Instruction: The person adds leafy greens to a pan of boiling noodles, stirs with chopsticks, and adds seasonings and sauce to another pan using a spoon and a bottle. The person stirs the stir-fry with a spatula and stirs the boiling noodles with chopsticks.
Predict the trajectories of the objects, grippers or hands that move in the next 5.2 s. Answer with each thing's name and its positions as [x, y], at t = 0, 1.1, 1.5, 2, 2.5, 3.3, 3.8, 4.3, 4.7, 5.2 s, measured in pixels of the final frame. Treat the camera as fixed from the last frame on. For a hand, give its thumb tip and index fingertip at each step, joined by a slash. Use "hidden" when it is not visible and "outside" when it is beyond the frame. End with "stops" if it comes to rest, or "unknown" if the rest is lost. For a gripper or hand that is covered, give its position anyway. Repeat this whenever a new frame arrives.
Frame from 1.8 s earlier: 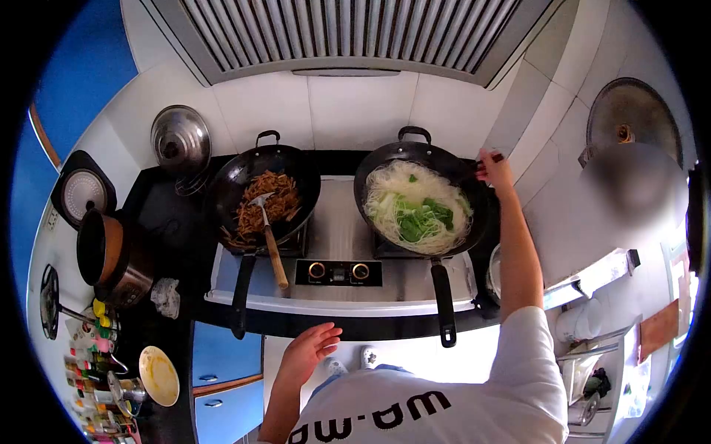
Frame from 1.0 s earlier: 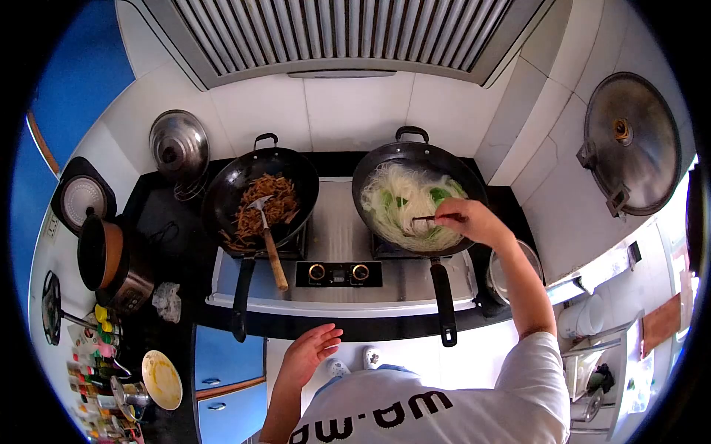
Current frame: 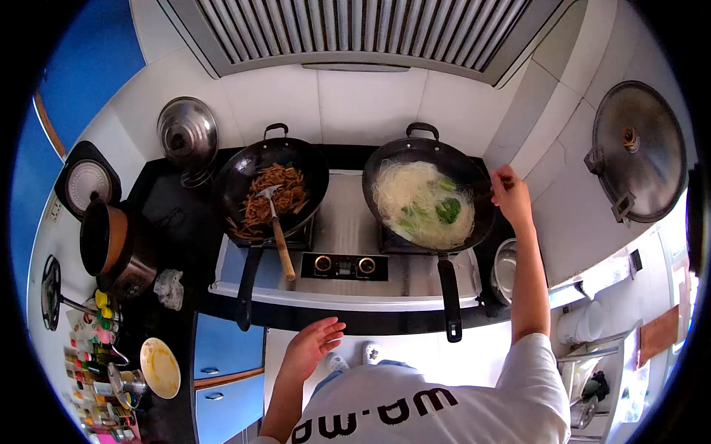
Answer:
dark wooden chopsticks: [484, 190] [433, 210] [435, 207] [449, 193] [455, 175] [550, 274] hidden hidden hidden hidden
blue seasoning box with yellow hinged lid: hidden hidden hidden hidden hidden hidden [121, 396] [121, 396] [123, 395] [115, 424]
left hand: [323, 326]/[335, 320] [327, 325]/[339, 320] [333, 325]/[345, 320] [337, 323]/[349, 318] [328, 335]/[339, 328] [345, 347]/[360, 341] [252, 423]/[263, 414] [172, 435]/[170, 428] [129, 404]/[138, 404] [128, 440]/[132, 438]
right hand: [491, 174]/[494, 180] [444, 211]/[446, 207] [450, 197]/[450, 199] [460, 183]/[462, 186] [455, 160]/[460, 161] [553, 263]/[553, 262] [528, 294]/[529, 279] [227, 382]/[214, 378] [167, 372]/[159, 372] [183, 389]/[174, 385]

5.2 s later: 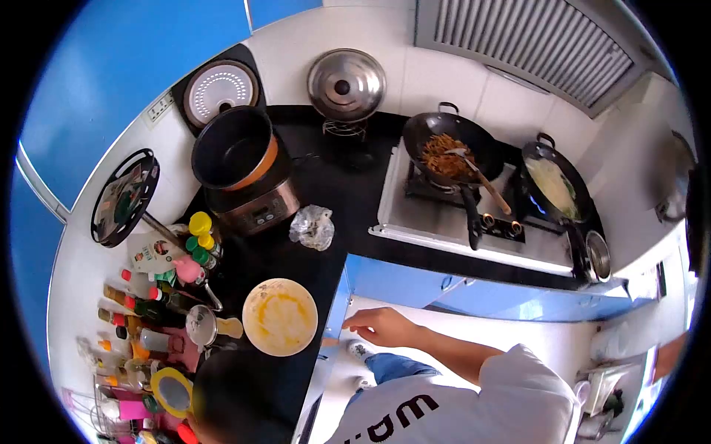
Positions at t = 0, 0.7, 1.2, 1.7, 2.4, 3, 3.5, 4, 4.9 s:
metal spatula with wooden handle: [481, 178] [481, 174] [490, 160] [503, 155] [499, 149] stops
blue seasoning box with yellow hinged lid: [174, 393] [348, 284] [415, 197] [413, 190] [418, 187] [418, 180] [421, 174] [423, 175] [416, 180]
small white plastic spoon: hidden [454, 167] [454, 167] [454, 167] [438, 152] [442, 171] [438, 180] [443, 175] [464, 120]
left hand: [188, 416]/[193, 412] [328, 316]/[320, 308] [390, 215]/[387, 220] [400, 235]/[398, 225] [409, 235]/[402, 222] [417, 227]/[410, 215] [421, 218]/[410, 212] [424, 221]/[413, 213] [413, 219]/[410, 219]
right hand: [360, 332]/[346, 328] [497, 201]/[499, 184] [513, 185]/[507, 168] [512, 177]/[511, 158] [454, 162]/[447, 151] [452, 182]/[462, 180] [454, 170]/[459, 183] [459, 167]/[463, 179] [479, 111]/[483, 121]

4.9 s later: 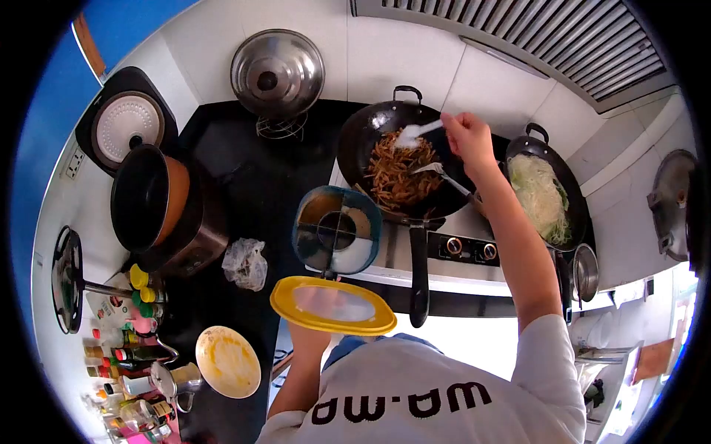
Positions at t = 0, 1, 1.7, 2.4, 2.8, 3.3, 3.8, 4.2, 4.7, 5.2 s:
blue seasoning box with yellow hinged lid: [336, 243] [335, 245] [358, 251] [360, 251] [353, 254] [342, 252] [347, 250] [349, 249] [346, 246] [339, 247]
small white plastic spoon: [420, 130] [429, 118] [367, 200] [368, 200] [412, 123] [434, 114] [383, 216] [382, 233] [393, 212] [419, 120]
left hand: [335, 294]/[331, 292] [327, 301]/[327, 297] [352, 314]/[337, 292] [353, 308]/[344, 295] [348, 310]/[341, 300] [339, 313]/[327, 297] [340, 307]/[331, 307] [340, 306]/[336, 303] [340, 302]/[334, 291] [330, 301]/[323, 291]
right hand: [445, 114]/[450, 129] [444, 104]/[456, 110] [389, 206]/[398, 207] [393, 183]/[402, 196] [431, 108]/[437, 121] [447, 106]/[456, 114] [403, 227]/[415, 226] [392, 236]/[404, 240] [415, 189]/[427, 202] [436, 107]/[443, 119]

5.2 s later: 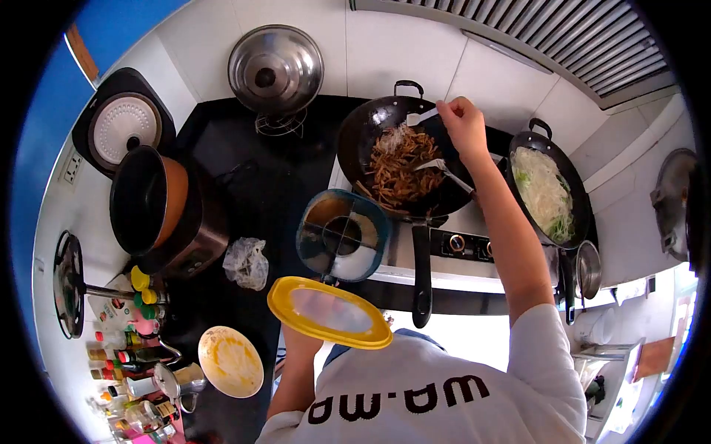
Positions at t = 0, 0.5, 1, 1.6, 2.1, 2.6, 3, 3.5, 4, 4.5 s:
blue seasoning box with yellow hinged lid: [340, 248] [334, 248] [349, 250] [354, 249] [351, 248] [354, 244] [354, 243] [357, 242] [355, 242] [363, 243]
small white plastic spoon: [421, 117] [429, 120] [389, 224] [405, 222] [426, 196] [386, 252] [385, 252] [396, 236] [395, 238] [397, 245]
left hand: [332, 302]/[325, 292] [325, 312]/[314, 294] [334, 306]/[323, 287] [346, 308]/[335, 289] [340, 309]/[332, 292] [345, 302]/[338, 299] [347, 304]/[338, 293] [348, 297]/[347, 287] stops
right hand: [438, 103]/[446, 114] [440, 120]/[453, 125] [411, 229]/[421, 231] [428, 205]/[438, 216] [454, 193]/[463, 201] [404, 259]/[417, 260] [405, 245]/[417, 252] [422, 212]/[434, 225] [421, 211]/[432, 226] [420, 235]/[428, 241]

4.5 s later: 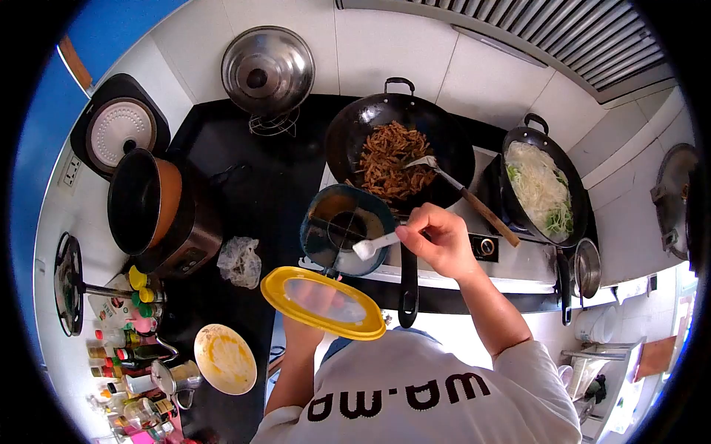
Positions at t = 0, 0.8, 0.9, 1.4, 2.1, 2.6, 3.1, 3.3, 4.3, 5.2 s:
blue seasoning box with yellow hinged lid: [343, 242] [336, 263] [330, 272] [283, 361] [188, 442] [171, 404] [172, 402] [172, 402] hidden hidden
small white plastic spoon: [377, 244] [432, 123] [400, 140] [249, 335] hidden hidden hidden hidden hidden hidden
large soy sauce bottle with gold cap: hidden hidden hidden hidden [150, 416] [150, 416] [152, 415] [142, 431] [341, 285] [317, 186]
left hand: [329, 291]/[325, 286] [332, 315]/[321, 307] [327, 320]/[318, 311] [296, 384]/[291, 374] outside [180, 415]/[192, 412] [137, 425]/[141, 420] [127, 441]/[128, 433] [357, 302]/[338, 295] [360, 149]/[338, 156]
right hand: [400, 233]/[409, 240] [440, 109]/[452, 114] [419, 132]/[430, 134] [270, 327]/[264, 328] [198, 420]/[188, 415] [228, 411]/[222, 408] [248, 414]/[241, 411] [247, 419]/[234, 413] [409, 274]/[412, 239] [475, 213]/[476, 196]

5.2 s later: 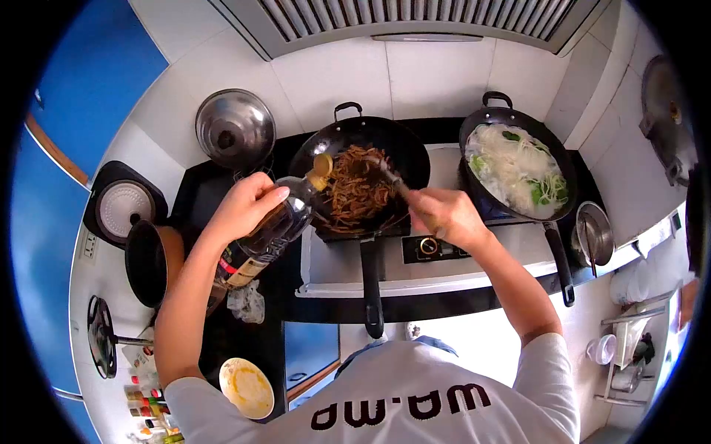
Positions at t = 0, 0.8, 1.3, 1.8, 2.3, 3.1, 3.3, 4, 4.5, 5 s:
metal spatula with wooden handle: [404, 190] [408, 182] [406, 181] [407, 180] [390, 173] [394, 172] [396, 171] [397, 169] [396, 135] [381, 138]
large soy sauce bottle with gold cap: [270, 228] [270, 224] [266, 228] [269, 234] [267, 260] [272, 242] [272, 240] [269, 239] [259, 262] [190, 410]
left hand: [285, 190]/[273, 201] [297, 187]/[282, 192] [293, 193]/[277, 196] [286, 191]/[276, 200] [271, 217]/[264, 226] [293, 204]/[278, 211] [293, 202]/[279, 209] [293, 202]/[277, 210] [236, 238]/[238, 250] [163, 438]/[163, 428]
right hand: [418, 216]/[411, 200] [438, 165]/[442, 175] [436, 164]/[439, 174] [440, 159]/[444, 171] [418, 150]/[423, 161] [422, 149]/[427, 158] [423, 147]/[429, 159] [425, 145]/[431, 157] [417, 114]/[421, 123] [390, 147]/[395, 141]

